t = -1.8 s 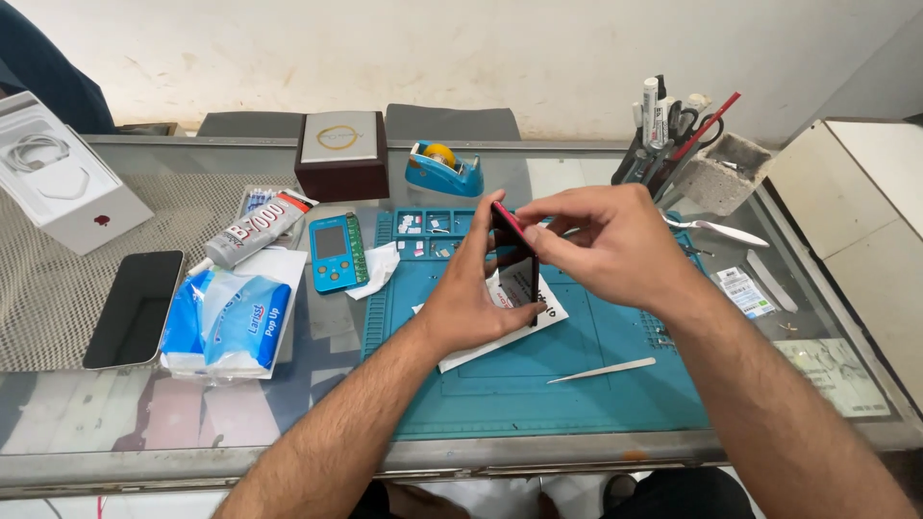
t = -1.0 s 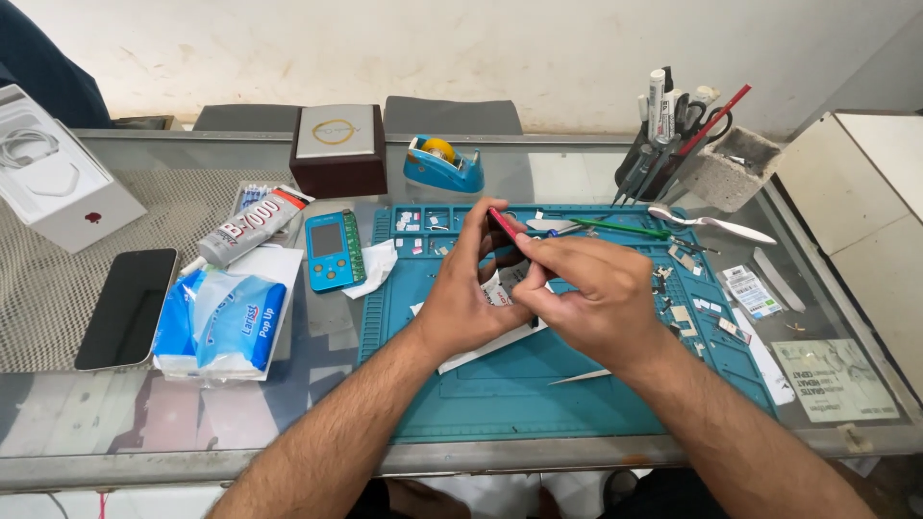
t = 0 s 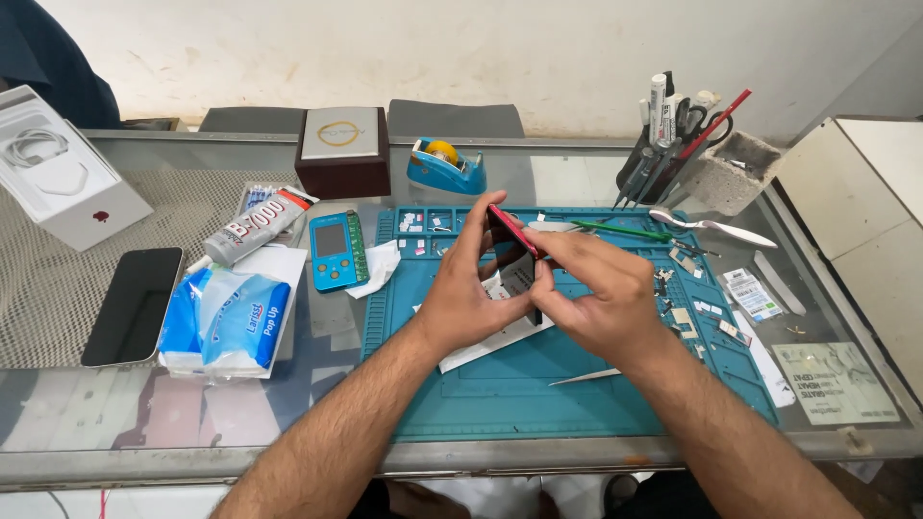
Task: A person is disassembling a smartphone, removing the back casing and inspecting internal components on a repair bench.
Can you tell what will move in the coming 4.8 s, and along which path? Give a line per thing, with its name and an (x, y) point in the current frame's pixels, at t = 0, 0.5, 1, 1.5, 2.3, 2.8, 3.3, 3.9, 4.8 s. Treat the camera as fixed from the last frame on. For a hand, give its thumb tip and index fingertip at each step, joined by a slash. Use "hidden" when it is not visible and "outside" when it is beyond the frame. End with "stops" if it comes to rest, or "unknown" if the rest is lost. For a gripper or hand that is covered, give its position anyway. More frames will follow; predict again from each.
black smartphone body: (513, 265) (511, 262) (514, 263) (527, 270) (542, 263) (483, 271) (476, 262) (479, 263) (485, 272)
red phone back cover: (521, 248) (517, 248) (521, 252) (530, 260) (546, 255) (486, 268) (483, 260) (486, 260) (492, 272)
left hand: (545, 296)/(503, 195) (546, 301)/(507, 201) (551, 304)/(512, 203) (556, 304)/(515, 205) (544, 293)/(504, 198) (462, 206)/(476, 216) (468, 210)/(473, 215) (474, 210)/(475, 214) (467, 209)/(483, 205)
right hand: (541, 258)/(523, 236) (539, 254)/(527, 243) (539, 261)/(529, 242) (520, 242)/(511, 221) (546, 214)/(542, 215) (492, 309)/(492, 285) (510, 313)/(495, 293) (516, 320)/(493, 301) (520, 345)/(494, 288)

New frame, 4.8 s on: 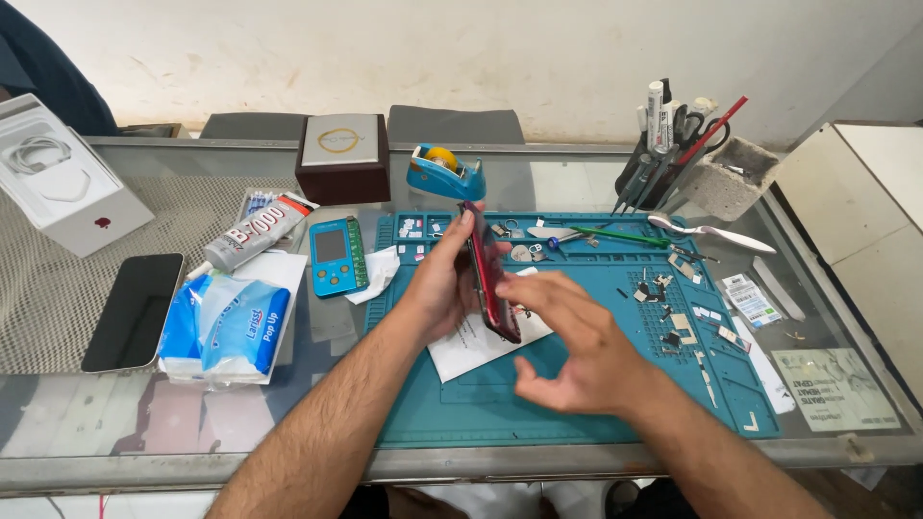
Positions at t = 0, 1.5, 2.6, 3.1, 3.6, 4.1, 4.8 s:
black smartphone body: (485, 278) (508, 323) stops
red phone back cover: (492, 278) (509, 318) (505, 298) stops
green plastic pry tool: (622, 236) (622, 236) (622, 236) (622, 236) (623, 236) (588, 308) (528, 316)
left hand: (467, 215)/(483, 210) (477, 358)/(478, 291) (466, 315)/(470, 282) stops
right hand: (520, 352)/(493, 295) (541, 356)/(531, 287) (548, 308)/(544, 263) (759, 189)/(726, 189) (635, 244)/(634, 227) (618, 330)/(597, 309) (536, 329)/(526, 315)

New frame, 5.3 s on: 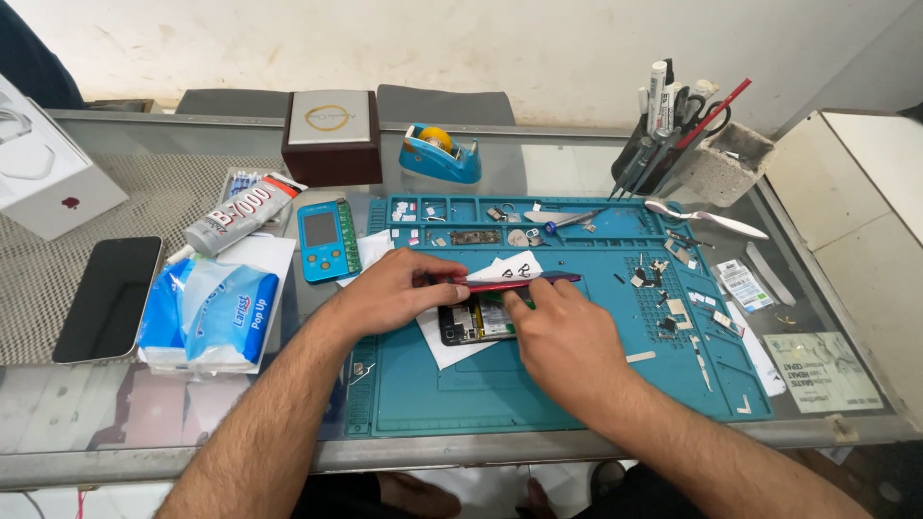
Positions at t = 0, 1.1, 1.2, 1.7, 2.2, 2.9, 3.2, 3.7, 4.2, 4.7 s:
green plastic pry tool: (522, 298) (507, 303) (508, 303) (508, 300) (511, 295) (503, 293) stops
left hand: (464, 294)/(472, 272) (464, 294)/(473, 276) (464, 294)/(472, 275) (463, 292)/(471, 275) (461, 293)/(470, 277) (461, 291)/(470, 275) (461, 276)/(474, 275) stops

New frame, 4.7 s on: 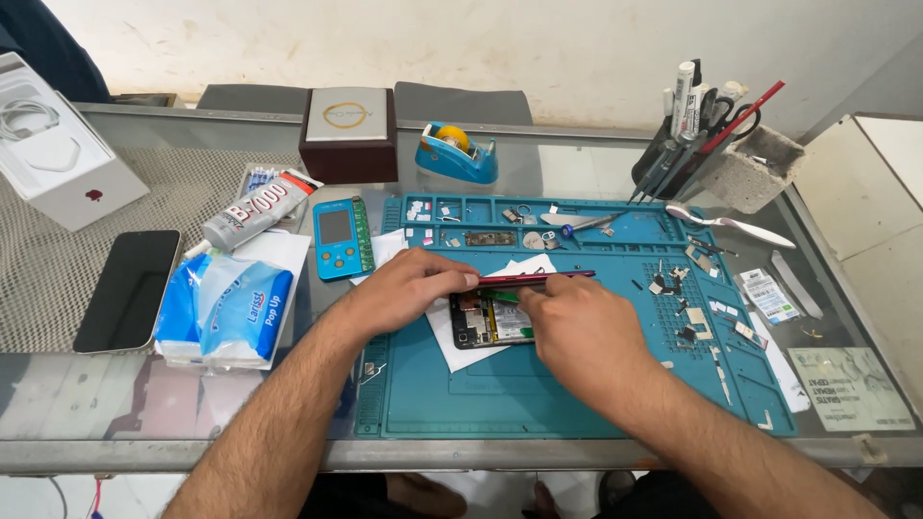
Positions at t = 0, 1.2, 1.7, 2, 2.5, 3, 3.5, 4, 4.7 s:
green plastic pry tool: (516, 298) (521, 302) (516, 302) (519, 316) (528, 328) (525, 314) (498, 325) (517, 307) (508, 298)
left hand: (476, 278)/(485, 293) (475, 279)/(487, 285) (477, 280)/(486, 284) (478, 278)/(487, 284) (474, 275)/(487, 280) (474, 273)/(485, 284) (476, 273)/(486, 285) (475, 277)/(483, 297) (471, 270)/(464, 307)
right hand: (538, 299)/(529, 295) (545, 307)/(534, 298) (534, 307)/(525, 298) (543, 327)/(532, 317) (538, 352)/(522, 318) (547, 333)/(538, 316) (505, 324)/(490, 298) (536, 317)/(527, 302) (516, 307)/(510, 301)

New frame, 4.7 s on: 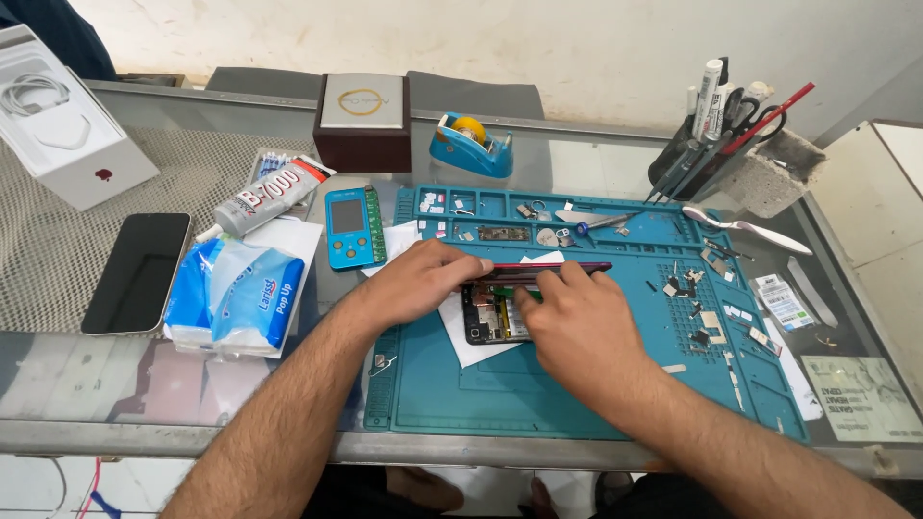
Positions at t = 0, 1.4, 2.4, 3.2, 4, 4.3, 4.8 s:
green plastic pry tool: (524, 294) (522, 292) (522, 294) (519, 312) (497, 324) stops
left hand: (490, 264)/(480, 302) (491, 262)/(469, 305) (491, 260)/(470, 306) (484, 259)/(468, 302) (491, 248)/(451, 296) (489, 249)/(449, 295) (485, 247)/(443, 293)
right hand: (532, 304)/(524, 297) (529, 298)/(522, 294) (544, 302)/(533, 296) (524, 302)/(514, 291) (519, 290)/(499, 276) (517, 290)/(500, 281) (523, 299)/(497, 278)

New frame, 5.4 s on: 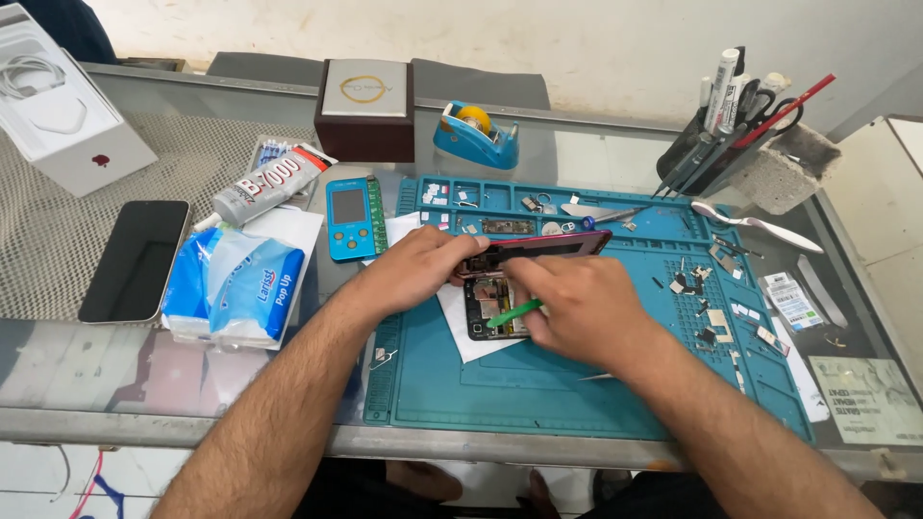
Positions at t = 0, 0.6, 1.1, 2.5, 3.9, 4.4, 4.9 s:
red phone back cover: (535, 249) (466, 162) (465, 213) (516, 272) (503, 290) (499, 296) (498, 297)
green plastic pry tool: (526, 308) (611, 208) (630, 207) (669, 228) stops
left hand: (488, 239)/(454, 292) (422, 169)/(446, 192) (424, 195)/(437, 207) (463, 234)/(481, 249) (515, 255)/(532, 250) (519, 260)/(525, 258) (522, 270)/(529, 260)
right hand: (529, 297)/(515, 282) (601, 214)/(607, 183) (639, 222)/(627, 200) (542, 256)/(530, 233) (525, 250)/(521, 214) (517, 263)/(521, 237) (516, 271)/(525, 246)

